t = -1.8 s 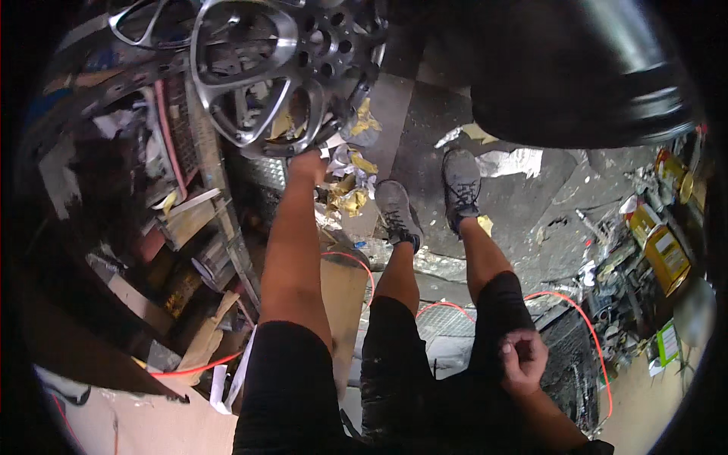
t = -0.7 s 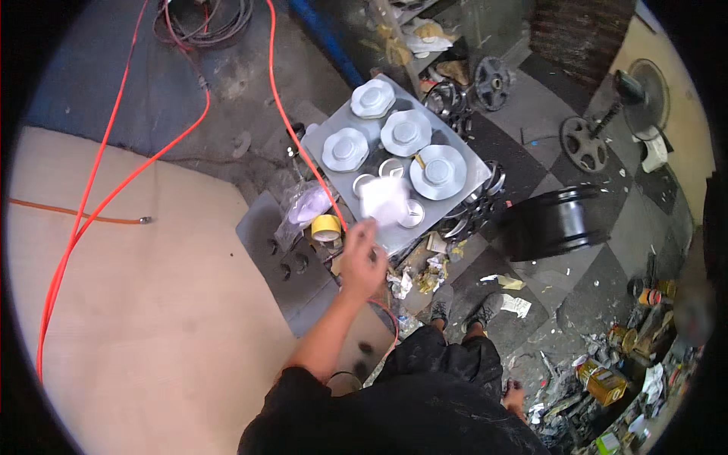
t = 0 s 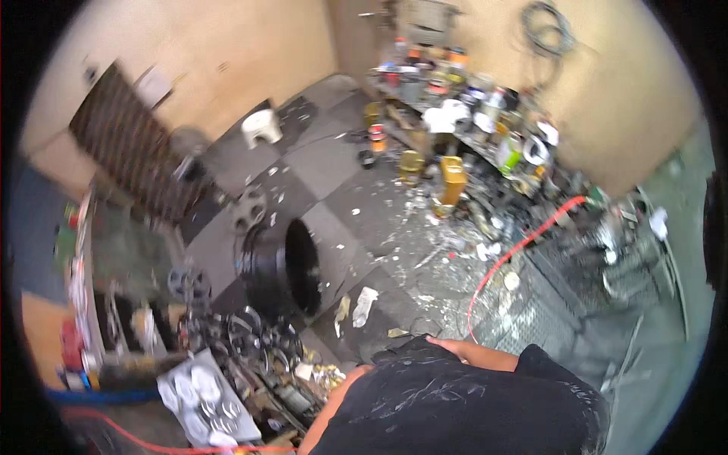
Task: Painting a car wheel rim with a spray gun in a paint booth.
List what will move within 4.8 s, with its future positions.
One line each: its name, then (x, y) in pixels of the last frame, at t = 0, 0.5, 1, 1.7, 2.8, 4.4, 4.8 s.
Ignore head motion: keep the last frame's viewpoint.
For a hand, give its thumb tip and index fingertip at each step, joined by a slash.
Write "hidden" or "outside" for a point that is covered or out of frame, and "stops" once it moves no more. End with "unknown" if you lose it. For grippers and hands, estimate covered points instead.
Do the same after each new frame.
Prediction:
metal spray gun with cup: (620, 207) (620, 207) (629, 225) (629, 244) (599, 249) (622, 244) (631, 269)
paint-stained paper cone strainer: (659, 223) (659, 223) (659, 223) (659, 223) (633, 235) (459, 112) (459, 112)
red air hose: (506, 256) (506, 256) (506, 256) (506, 256) (502, 321) (499, 341) (463, 341)
left hand: (376, 375)/(376, 366) (412, 301)/(407, 297) (455, 244)/(450, 242) (502, 203)/(502, 201) (620, 215)/(623, 214) (453, 178)/(448, 180) (521, 226)/(522, 229)
right hand: (427, 338)/(424, 353) (510, 312)/(503, 321) (629, 220)/(624, 230) (621, 231)/(628, 249) (592, 257)/(599, 246) (608, 249)/(614, 251) (619, 269)/(625, 278)

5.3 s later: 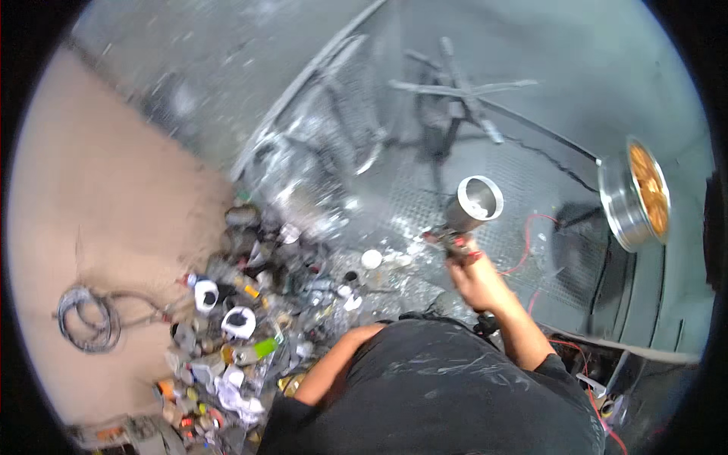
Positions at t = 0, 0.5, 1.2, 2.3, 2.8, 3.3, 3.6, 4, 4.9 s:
metal spray gun with cup: (455, 240) (561, 242) (655, 252) (677, 260) (676, 250) (663, 254) (662, 254) (659, 239) (665, 239)
red air hose: (569, 345) (579, 328) (589, 308) (610, 307) (607, 287) (599, 302) (599, 308) (602, 303) (608, 292)
left hand: (397, 331)/(402, 333) (465, 274)/(464, 272) (615, 202)/(615, 205) (569, 192)/(563, 196) (595, 146)/(595, 152) (579, 193)/(576, 198) (578, 243)/(573, 251) (577, 209)/(572, 212) (580, 201)/(579, 204)
right hand: (453, 266)/(452, 245) (553, 260)/(557, 246) (649, 255)/(655, 249) (673, 262)/(676, 259) (672, 250)/(674, 251) (659, 255)/(663, 257) (658, 255)/(662, 258) (653, 245)/(651, 247) (661, 241)/(665, 238)

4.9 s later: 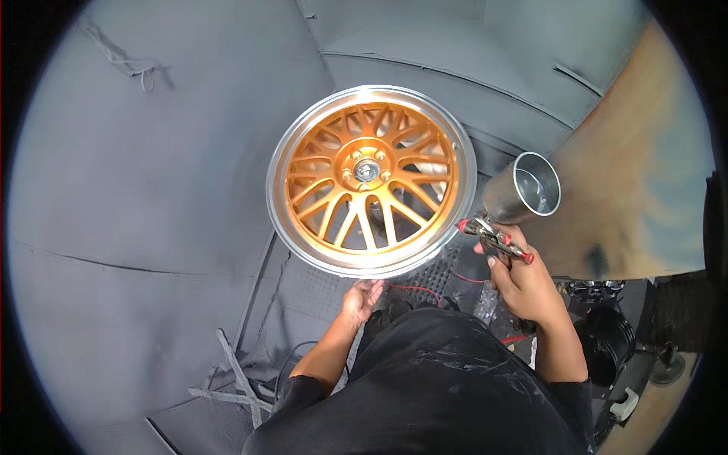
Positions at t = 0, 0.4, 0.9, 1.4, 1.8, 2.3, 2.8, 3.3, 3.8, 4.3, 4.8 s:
metal spray gun with cup: (491, 233) (500, 229) (522, 215) (500, 250) (466, 243) (530, 194) (569, 366) (550, 448) outside outside (613, 451)
gold and silver wheel rim: (370, 179) (370, 180) (370, 184) (379, 176) (387, 164) (379, 161) (382, 176) stops
red air hose: (514, 339) (502, 337) (499, 332) (495, 323) (491, 316) (485, 304) (524, 385) outside (545, 452) (580, 434) (604, 419)
left hand: (369, 284)/(372, 277) (369, 284)/(374, 277) (361, 275)/(368, 274) (373, 270)/(383, 270) (390, 277)/(396, 271) (414, 293)/(418, 293) (432, 343)/(431, 343) (489, 337)/(469, 332) (521, 327)/(519, 325) (602, 350)/(598, 346) (605, 367)/(602, 363)
right hand: (494, 260)/(489, 229) (500, 255)/(498, 223) (519, 242)/(519, 214) (503, 273)/(499, 250) (479, 270)/(465, 239) (516, 219)/(528, 190) (552, 378)/(569, 366) (540, 448)/(551, 447) outside outside (608, 452)/(612, 450)

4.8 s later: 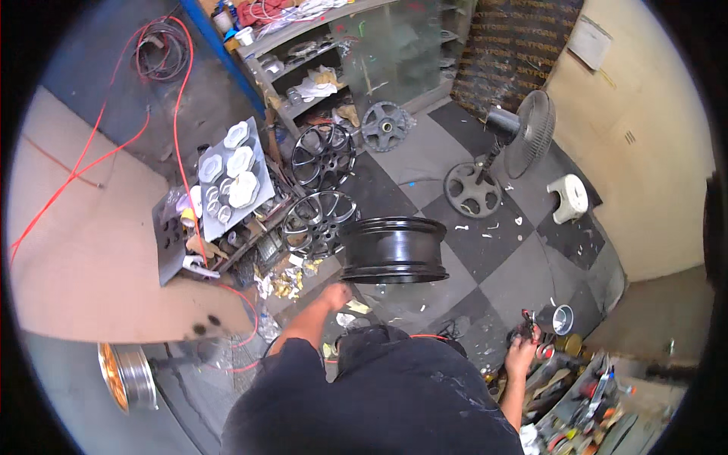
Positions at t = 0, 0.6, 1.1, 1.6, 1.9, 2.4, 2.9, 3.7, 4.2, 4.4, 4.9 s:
metal spray gun with cup: (531, 326) (543, 262) (545, 262) (522, 279) (498, 283) (385, 298) (265, 314) (246, 292) (240, 299) (225, 319) (168, 370)
white wiping cloth: (198, 266) (198, 266) (198, 266) (198, 266) (198, 266) (198, 266) (198, 266) (198, 267) (227, 321) (258, 386) (217, 419)
red air hose: (427, 337) (314, 358) (327, 365) (356, 391) (348, 397) (292, 403) (259, 404) (254, 316) (246, 339) (224, 411) (201, 434)
left hand: (353, 298)/(350, 298) (423, 322)/(419, 323) (417, 280)/(410, 286) (413, 385)/(407, 393) (401, 386)/(396, 387) (352, 395)/(352, 395) (306, 419)/(307, 419) (212, 272)/(208, 271) (221, 330)/(220, 332) (256, 385)/(259, 383) (219, 416)/(221, 417)
right hand: (520, 339)/(527, 328) (541, 276)/(542, 262) (545, 275)/(543, 263) (523, 291)/(522, 278) (503, 295)/(500, 281) (395, 307)/(378, 298) (274, 320)/(263, 315) (252, 299)/(245, 287) (245, 304)/(239, 296) (230, 323)/(223, 318) (174, 372)/(167, 370)

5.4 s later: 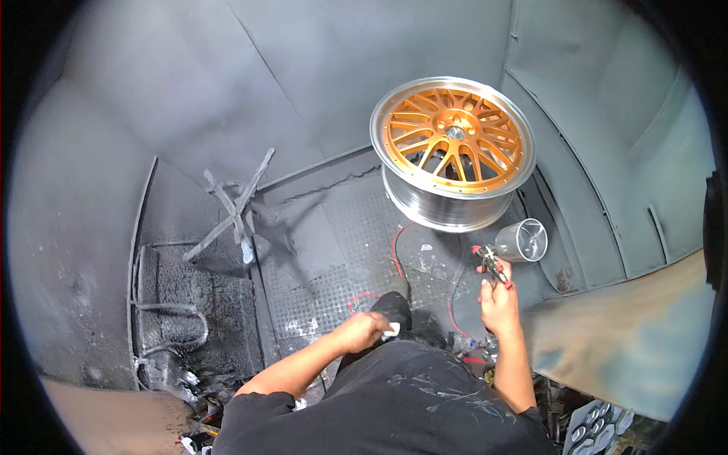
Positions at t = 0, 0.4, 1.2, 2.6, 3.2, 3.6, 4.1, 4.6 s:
metal spray gun with cup: (493, 263) (484, 247) (475, 247) (488, 255) (485, 256) (486, 266) (488, 257) (485, 254)
gold and silver wheel rim: (452, 144) (452, 144) (455, 147) (452, 150) (462, 157) stops
white wiping cloth: (391, 330) (434, 192) (388, 158) hidden hidden hidden (454, 211) hidden
red air hose: (473, 361) (470, 322) hidden hidden hidden hidden hidden hidden
left hand: (381, 333)/(391, 328) (413, 209)/(433, 193) (383, 155)/(383, 158) (411, 214)/(410, 203) (387, 184)/(398, 174) (399, 202)/(406, 190) (438, 221)/(449, 215) (379, 174)/(390, 173)
right hand: (487, 280)/(488, 261) (479, 265)/(484, 241) (462, 259)/(475, 238) (474, 268)/(485, 250) (472, 269)/(486, 250) (470, 277)/(484, 260) (475, 270)/(488, 252) (472, 269)/(485, 246)

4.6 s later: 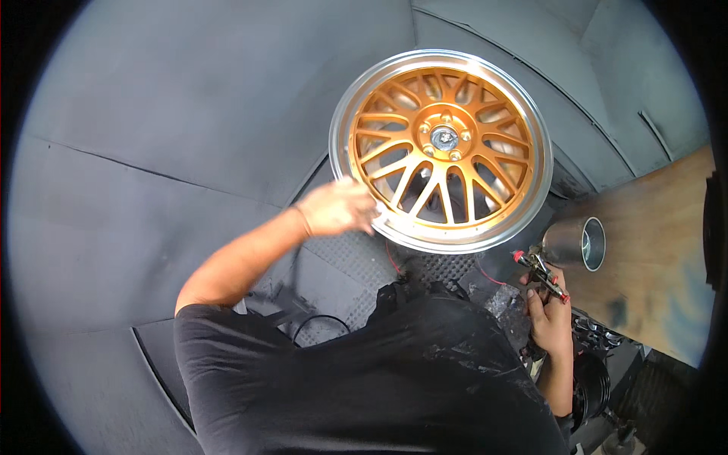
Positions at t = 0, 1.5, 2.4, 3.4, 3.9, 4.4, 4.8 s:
metal spray gun with cup: (540, 271) (616, 247) (567, 380) (573, 360) (591, 305) (630, 257) (621, 211)
gold and silver wheel rim: (441, 147) (458, 137) stops
white wiping cloth: hidden (324, 158) (446, 257) hidden hidden hidden hidden
red air hose: hidden (544, 328) (544, 375) hidden hidden (572, 350) (581, 334)
left hand: (368, 230)/(379, 220) (326, 170)/(331, 171) (444, 260)/(441, 260) (477, 345)/(474, 340) (443, 288)/(442, 287) (415, 237)/(414, 232) (363, 178)/(366, 176)
right hand: (534, 293)/(538, 263) (598, 270)/(614, 242) (555, 388)/(569, 379) (565, 373)/(571, 362) (583, 325)/(589, 301) (617, 286)/(625, 252) (617, 242)/(616, 209)

